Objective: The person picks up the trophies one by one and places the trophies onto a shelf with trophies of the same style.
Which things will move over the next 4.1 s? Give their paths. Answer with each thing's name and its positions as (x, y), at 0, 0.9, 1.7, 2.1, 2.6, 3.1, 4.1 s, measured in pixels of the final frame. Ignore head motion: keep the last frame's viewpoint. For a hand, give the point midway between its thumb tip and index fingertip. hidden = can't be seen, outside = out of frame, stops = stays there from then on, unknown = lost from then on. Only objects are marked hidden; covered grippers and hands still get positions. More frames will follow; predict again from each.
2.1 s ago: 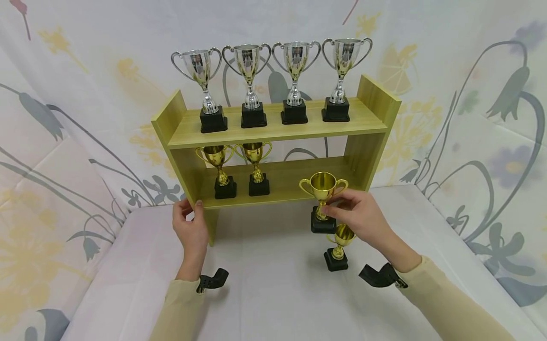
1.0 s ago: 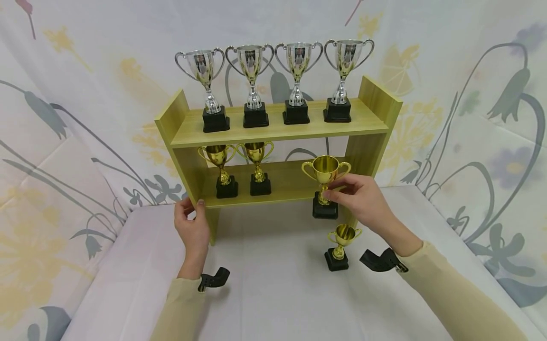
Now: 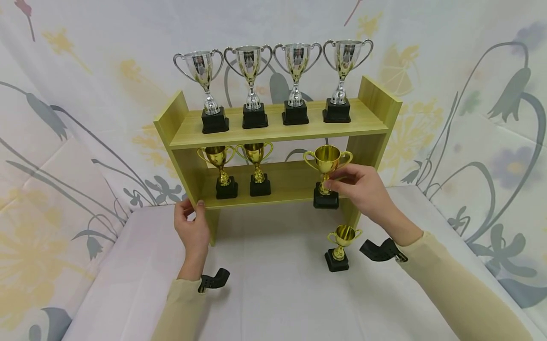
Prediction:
small gold trophy with black base: (327, 175) (326, 165) (320, 161) (315, 164) (310, 167) (308, 167) (302, 168)
right hand: (327, 182) (327, 171) (322, 166) (316, 169) (312, 171) (310, 172) (303, 171)

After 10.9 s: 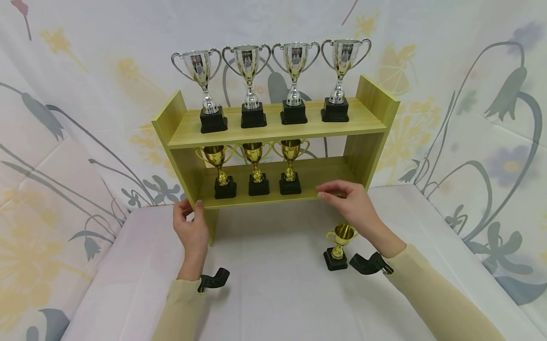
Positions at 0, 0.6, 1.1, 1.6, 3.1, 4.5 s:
right hand: (320, 193) (328, 204) (337, 215) (346, 221) (348, 242) (337, 247)

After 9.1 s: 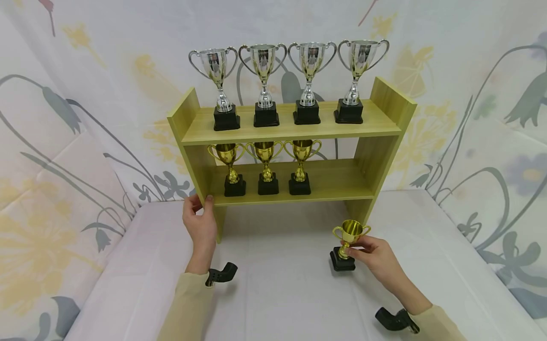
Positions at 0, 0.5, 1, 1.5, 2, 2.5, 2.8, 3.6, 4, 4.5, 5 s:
small gold trophy with black base: (347, 244) (348, 245) (349, 244) (349, 242) (348, 242) (348, 241) (349, 238) (349, 234) (350, 231) (351, 227) (350, 222)
right hand: (346, 246) (347, 246) (347, 245) (348, 244) (347, 244) (347, 243) (348, 240) (349, 236) (350, 233) (350, 228) (350, 224)

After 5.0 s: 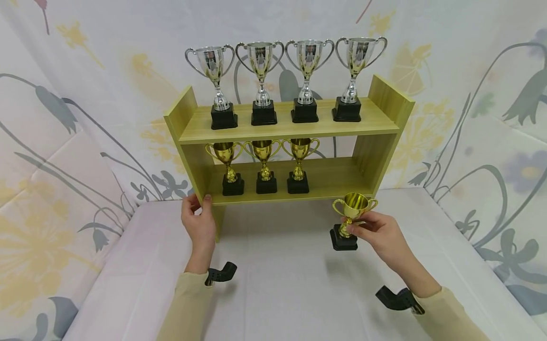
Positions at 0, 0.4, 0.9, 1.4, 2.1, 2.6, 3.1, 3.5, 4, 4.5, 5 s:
small gold trophy with black base: (349, 221) (348, 218) (349, 216) (351, 215) (350, 213) (352, 209) (353, 203) (354, 199) (355, 194) (353, 191) (355, 189)
right hand: (348, 223) (347, 221) (348, 219) (350, 217) (349, 214) (351, 210) (351, 205) (352, 201) (353, 198) (353, 195) (355, 193)

